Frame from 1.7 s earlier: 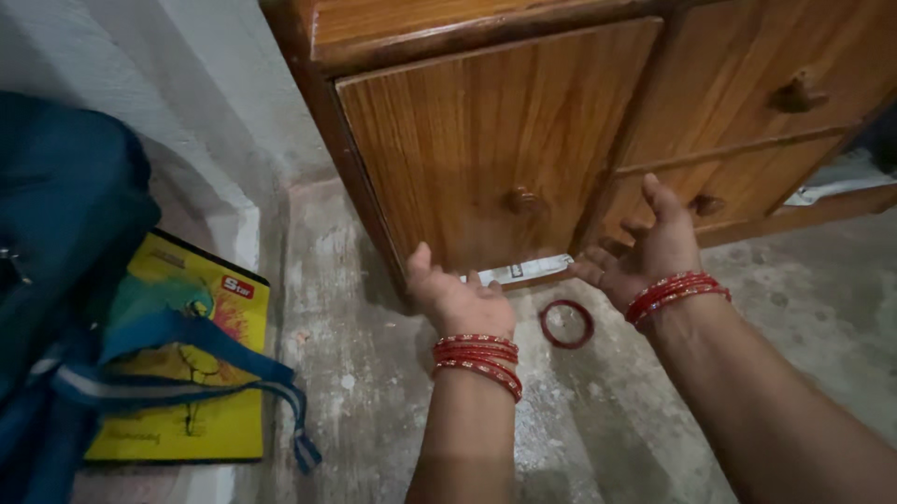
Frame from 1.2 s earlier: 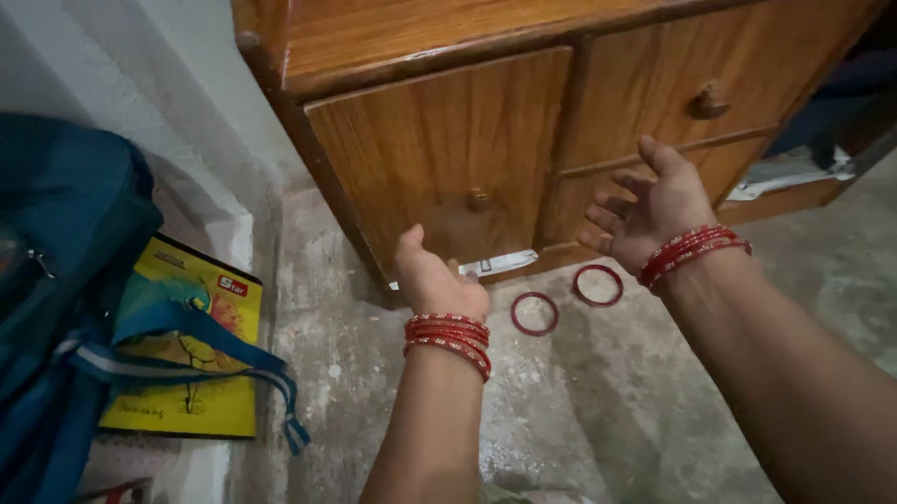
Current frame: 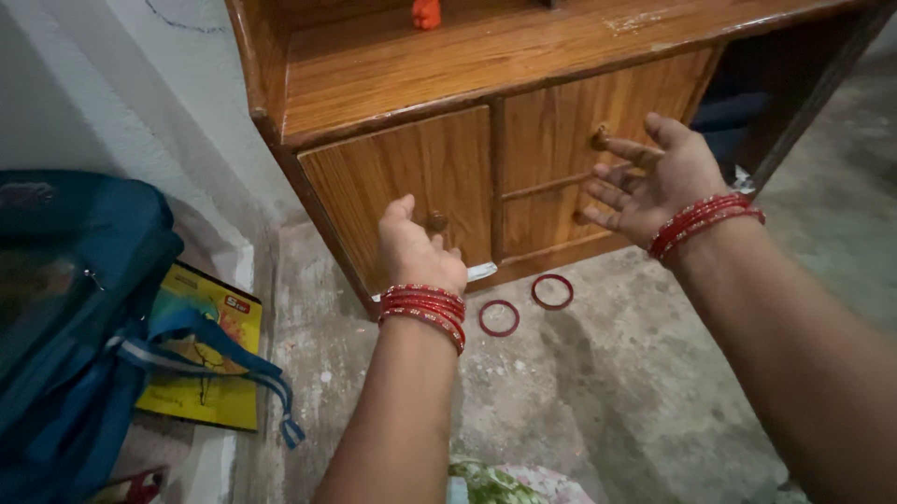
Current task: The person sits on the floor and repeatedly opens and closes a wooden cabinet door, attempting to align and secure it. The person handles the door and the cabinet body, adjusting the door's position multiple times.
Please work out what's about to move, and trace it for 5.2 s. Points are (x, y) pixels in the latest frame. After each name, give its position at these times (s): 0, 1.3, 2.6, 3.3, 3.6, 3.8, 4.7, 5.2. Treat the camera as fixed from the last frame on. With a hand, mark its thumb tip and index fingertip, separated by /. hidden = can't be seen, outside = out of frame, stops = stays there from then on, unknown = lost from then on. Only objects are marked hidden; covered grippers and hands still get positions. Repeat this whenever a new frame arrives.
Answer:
left hand: (405, 194)/(408, 215) (519, 161)/(492, 179) (670, 166)/(631, 173) (841, 188)/(795, 185) outside/(876, 202) outside outside outside
right hand: (654, 123)/(611, 145) (783, 101)/(716, 127) outside outside outside outside outside outside

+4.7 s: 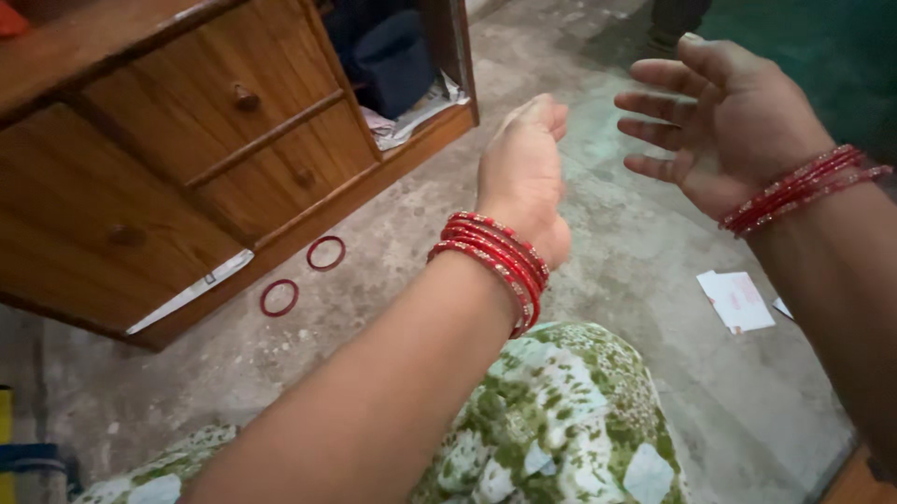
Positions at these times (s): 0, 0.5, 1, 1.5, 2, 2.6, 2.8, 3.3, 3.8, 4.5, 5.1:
left hand: (549, 100)/(553, 96) (681, 139)/(678, 125) (788, 207)/(776, 189) (836, 298)/(826, 287) (860, 331)/(830, 320) (857, 366)/(823, 352) (863, 371)/(830, 359) (864, 378)/(826, 366) (860, 378)/(823, 368) (808, 395)/(741, 360) (800, 343)/(789, 348)
right hand: (692, 43)/(637, 77) (834, 101)/(763, 123) outside/(839, 186) outside/(872, 261) outside/(896, 321) (890, 432)/outside (883, 462)/outside outside outside (849, 461)/(852, 447) (865, 421)/(880, 402)

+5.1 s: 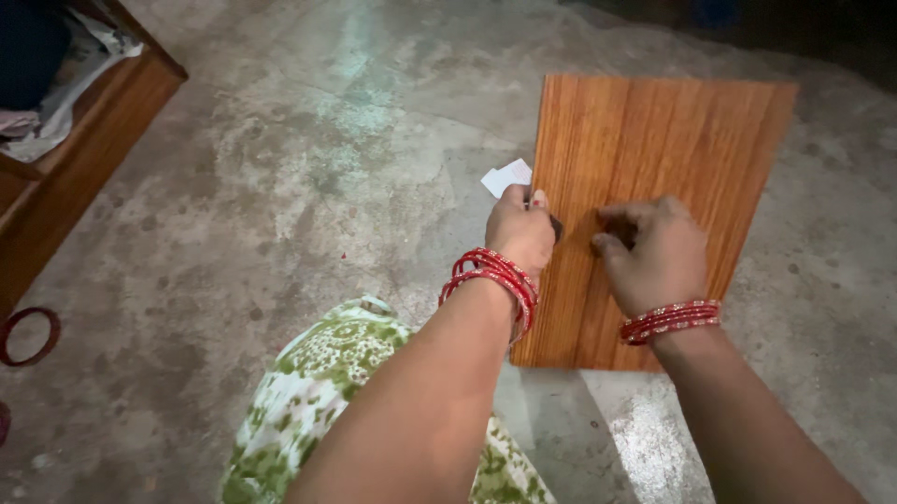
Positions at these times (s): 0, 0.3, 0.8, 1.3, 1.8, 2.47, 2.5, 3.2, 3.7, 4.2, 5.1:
loose wooden cabinet door with a knob and dark patch: (638, 217) (644, 179) (646, 162) (618, 167) (555, 199) (391, 171) (377, 168) (86, 166) outside (18, 192) outside
left hand: (540, 191)/(538, 197) (525, 169)/(529, 166) (516, 153)/(526, 148) (475, 139)/(486, 145) (412, 91)/(453, 124) (296, 48)/(324, 83) (281, 48)/(313, 81) outside/(68, 109) outside outside outside
right hand: (602, 239)/(607, 216) (595, 197)/(603, 187) (742, 92)/(888, 22) (773, 38)/(853, 17) outside outside/(614, 12) outside/(602, 8) outside outside outside/(197, 7) (103, 132)/(29, 64)

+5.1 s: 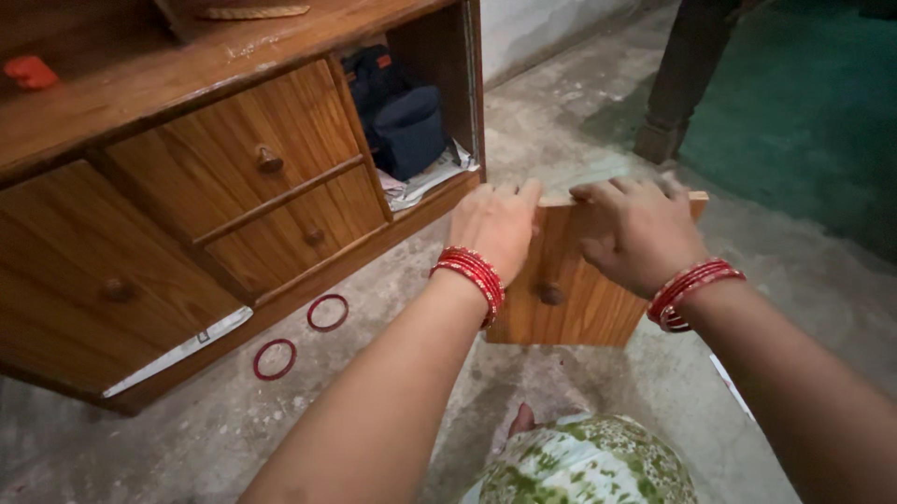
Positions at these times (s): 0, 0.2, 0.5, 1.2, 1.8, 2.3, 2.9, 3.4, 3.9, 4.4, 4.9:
loose wooden cabinet door with a knob and dark patch: (582, 273) (576, 268) (555, 253) (514, 231) (503, 228) (506, 220) (513, 208) (485, 202) (475, 207) (457, 178) (505, 182)
left hand: (533, 213)/(530, 201) (534, 234)/(523, 205) (517, 231)/(510, 197) (476, 217)/(464, 184) (480, 195)/(463, 169) (490, 176)/(464, 151) (477, 145)/(469, 167) (427, 145)/(421, 171) (418, 152)/(411, 172) (422, 188)/(400, 170) (460, 171)/(458, 164)
right hand: (586, 241)/(580, 194) (587, 236)/(582, 202) (589, 223)/(568, 205) (539, 200)/(523, 181) (511, 187)/(520, 166) (516, 145)/(529, 153) (519, 144)/(623, 129) (501, 135)/(557, 117) (498, 121)/(549, 105) (479, 100)/(505, 78) (545, 110)/(566, 95)

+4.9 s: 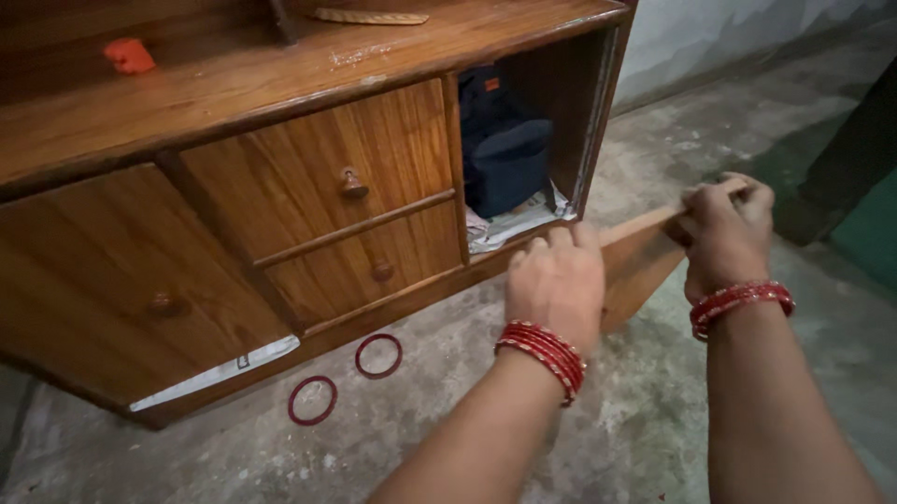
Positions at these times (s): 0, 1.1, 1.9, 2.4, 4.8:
loose wooden cabinet door with a knob and dark patch: (631, 273) (589, 242) (588, 178) (570, 177) hidden
left hand: (579, 255)/(577, 245) (546, 229)/(521, 197) (533, 171)/(520, 142) (513, 170)/(505, 137) (392, 312)/(395, 280)
right hand: (697, 189)/(724, 173) (634, 165)/(695, 131) (646, 136)/(729, 85) (632, 149)/(697, 95) unknown

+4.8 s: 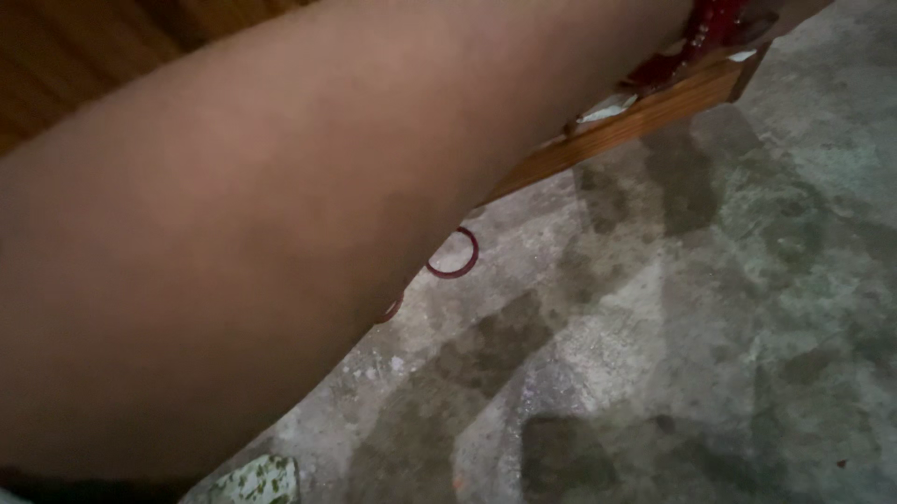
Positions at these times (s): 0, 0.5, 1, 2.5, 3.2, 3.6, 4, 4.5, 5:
left hand: (479, 160)/(490, 95) outside outside outside outside outside outside outside outside

